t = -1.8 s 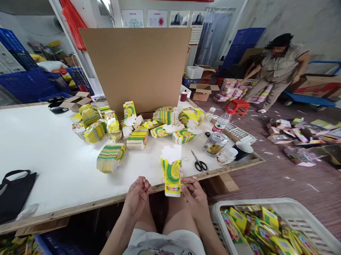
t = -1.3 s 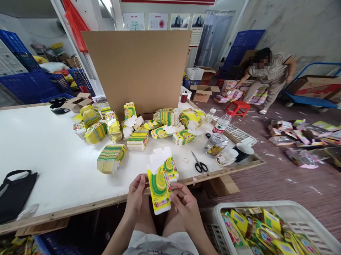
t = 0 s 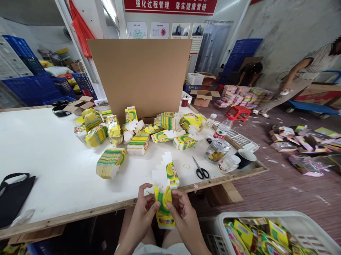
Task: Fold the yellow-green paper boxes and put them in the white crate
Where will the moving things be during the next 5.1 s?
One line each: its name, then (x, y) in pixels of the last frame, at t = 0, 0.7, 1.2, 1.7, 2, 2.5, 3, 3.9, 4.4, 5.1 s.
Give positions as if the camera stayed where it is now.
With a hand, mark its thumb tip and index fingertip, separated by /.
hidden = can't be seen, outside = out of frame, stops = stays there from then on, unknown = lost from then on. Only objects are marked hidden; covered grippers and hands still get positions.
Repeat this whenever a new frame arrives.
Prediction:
yellow-green paper box: (164, 203) (167, 219) (166, 216) (168, 213) (166, 212) (191, 221) hidden hidden hidden hidden
yellow-green paper box: (171, 172) (171, 172) (171, 172) (171, 172) (171, 172) (171, 172) (170, 174) (169, 203) (166, 201) (169, 200)
left hand: (160, 200)/(152, 186) (163, 217)/(160, 187) (165, 211)/(167, 191) (168, 212)/(170, 192) (168, 205)/(167, 186) (179, 208)/(179, 191) (168, 189)/(174, 185) (164, 193)/(172, 188) (166, 199)/(171, 191) (166, 198)/(163, 187)
right hand: (168, 203)/(169, 192) (173, 199)/(171, 186) (168, 203)/(169, 193) (172, 206)/(172, 194) (171, 202)/(169, 189) (191, 199)/(189, 193) (201, 208)/(198, 203) (176, 203)/(174, 199) (171, 204)/(169, 201) (173, 201)/(174, 192)

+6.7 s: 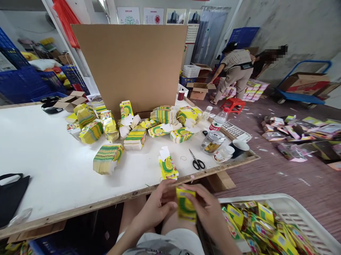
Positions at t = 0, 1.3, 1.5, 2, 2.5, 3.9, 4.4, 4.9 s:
yellow-green paper box: (168, 166) (175, 200) (173, 198) (183, 201) (174, 212) (180, 206) (176, 202) (177, 202)
left hand: (177, 202)/(176, 181) (167, 190)/(173, 182) (167, 191)/(173, 181) (175, 197)/(181, 191) (174, 197)/(177, 191) (175, 207)/(171, 179) (173, 200)/(174, 180) (174, 200)/(175, 180)
right hand: (191, 192)/(184, 187) (175, 192)/(174, 191) (174, 196)/(171, 188) (181, 191)/(182, 183) (175, 197)/(172, 188) (183, 189)/(179, 180) (178, 193)/(176, 182) (176, 192)/(174, 181)

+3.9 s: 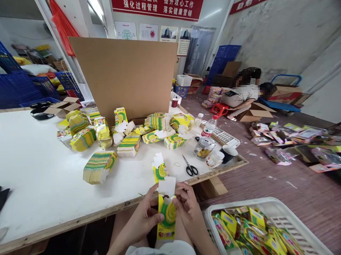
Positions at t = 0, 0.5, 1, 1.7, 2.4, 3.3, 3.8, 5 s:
yellow-green paper box: (160, 171) (160, 171) (160, 171) (161, 170) (170, 192) (181, 197) (179, 213) (190, 208)
left hand: (166, 216)/(163, 186) (165, 209)/(166, 188) (166, 209)/(167, 187) (170, 195)/(173, 174) (163, 192)/(164, 178) (171, 201)/(161, 180) (166, 214)/(167, 195) (176, 210)/(181, 192)
right hand: (174, 196)/(171, 188) (171, 201)/(168, 189) (169, 200)/(167, 188) (220, 205)/(217, 199) (177, 194)/(177, 189) (173, 199)/(176, 201) (176, 197)/(175, 204) (185, 200)/(179, 192)

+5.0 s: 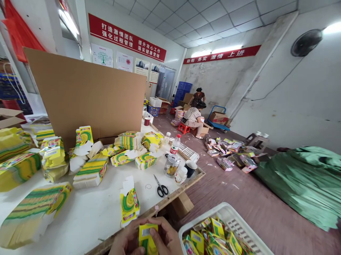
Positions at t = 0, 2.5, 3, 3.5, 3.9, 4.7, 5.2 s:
yellow-green paper box: (129, 203) (138, 239) (140, 244) (142, 247) (144, 250) hidden hidden
yellow-green paper box: hidden (129, 201) (129, 201) (129, 201) (129, 201) (136, 214) (134, 230)
right hand: (152, 229)/(146, 221) (145, 239)/(139, 228) (149, 222)/(146, 217) (142, 235)/(144, 217) (148, 225)/(145, 217) (144, 215)/(140, 225) (141, 231)/(140, 229)

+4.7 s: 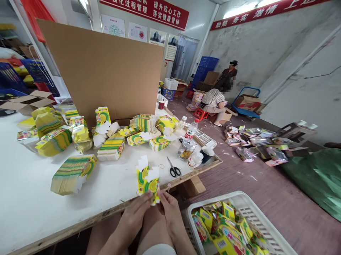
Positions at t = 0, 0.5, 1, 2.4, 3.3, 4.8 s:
yellow-green paper box: (152, 188) (151, 200) (152, 201) (175, 218) hidden hidden
yellow-green paper box: (142, 174) (142, 174) (142, 174) (142, 174) (144, 177) (145, 212)
left hand: (145, 206)/(156, 202) (147, 200)/(155, 193) (149, 200)/(144, 181) (160, 208)/(160, 184) (139, 196)/(147, 189) (146, 209)/(148, 196)
right hand: (159, 189)/(155, 197) (156, 202)/(155, 200) (156, 203)/(158, 190) (177, 202)/(175, 195) (160, 187)/(157, 196) (155, 204)/(155, 188)

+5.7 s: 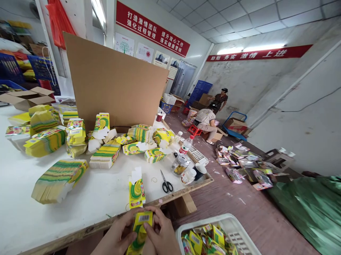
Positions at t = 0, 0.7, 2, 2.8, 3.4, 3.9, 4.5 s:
yellow-green paper box: (136, 191) (136, 191) (137, 190) (133, 215) (135, 214) (139, 239) (138, 238)
left hand: (139, 232)/(145, 210) (143, 233)/(148, 207) (127, 208)/(136, 200) (128, 216)/(141, 205) (131, 210)/(127, 193) (137, 233)/(141, 204) (139, 230)/(143, 208)
right hand: (142, 224)/(143, 210) (146, 217)/(145, 207) (149, 204)/(143, 210) (141, 214)/(140, 211) (140, 216)/(143, 201) (154, 212)/(152, 201) (141, 221)/(141, 206)

